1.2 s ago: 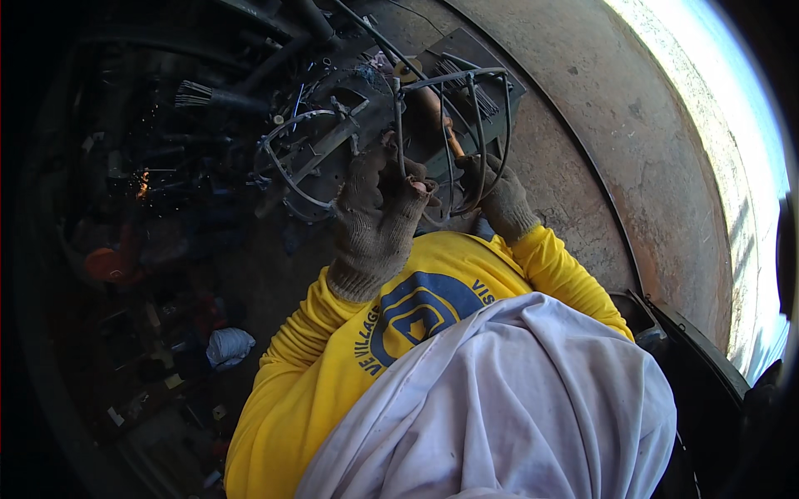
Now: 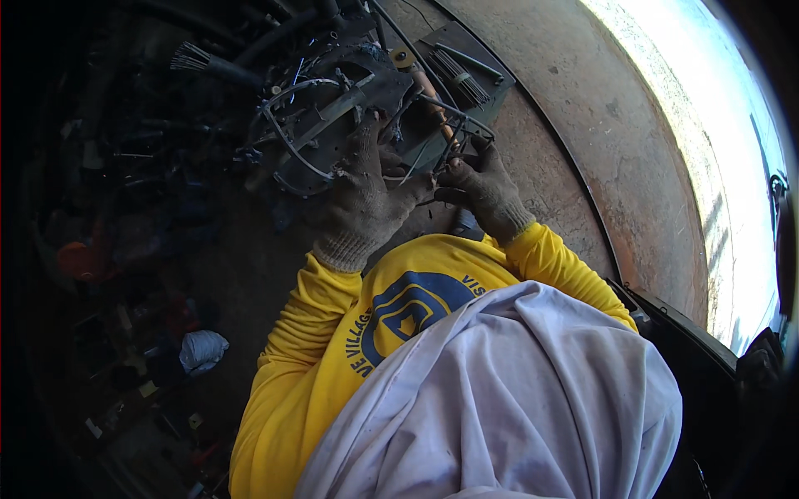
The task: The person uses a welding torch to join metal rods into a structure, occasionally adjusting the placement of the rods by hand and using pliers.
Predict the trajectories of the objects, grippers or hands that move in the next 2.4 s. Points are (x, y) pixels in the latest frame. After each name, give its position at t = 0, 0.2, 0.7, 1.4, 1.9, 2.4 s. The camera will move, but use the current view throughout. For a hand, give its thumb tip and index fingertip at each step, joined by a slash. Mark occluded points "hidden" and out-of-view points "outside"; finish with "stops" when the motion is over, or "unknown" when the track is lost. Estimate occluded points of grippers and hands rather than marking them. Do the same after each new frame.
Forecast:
bent metal rod cage frame: (432, 137) (432, 152) (411, 135) (420, 127) (417, 129) (409, 128)
left hand: (427, 180)/(379, 117) (434, 201)/(371, 125) (412, 192)/(355, 155) (427, 169)/(376, 142) (424, 166)/(373, 140) (419, 165)/(370, 139)
right hand: (458, 152)/(459, 137) (446, 161)/(455, 150) (457, 144)/(442, 148) outside outside unknown

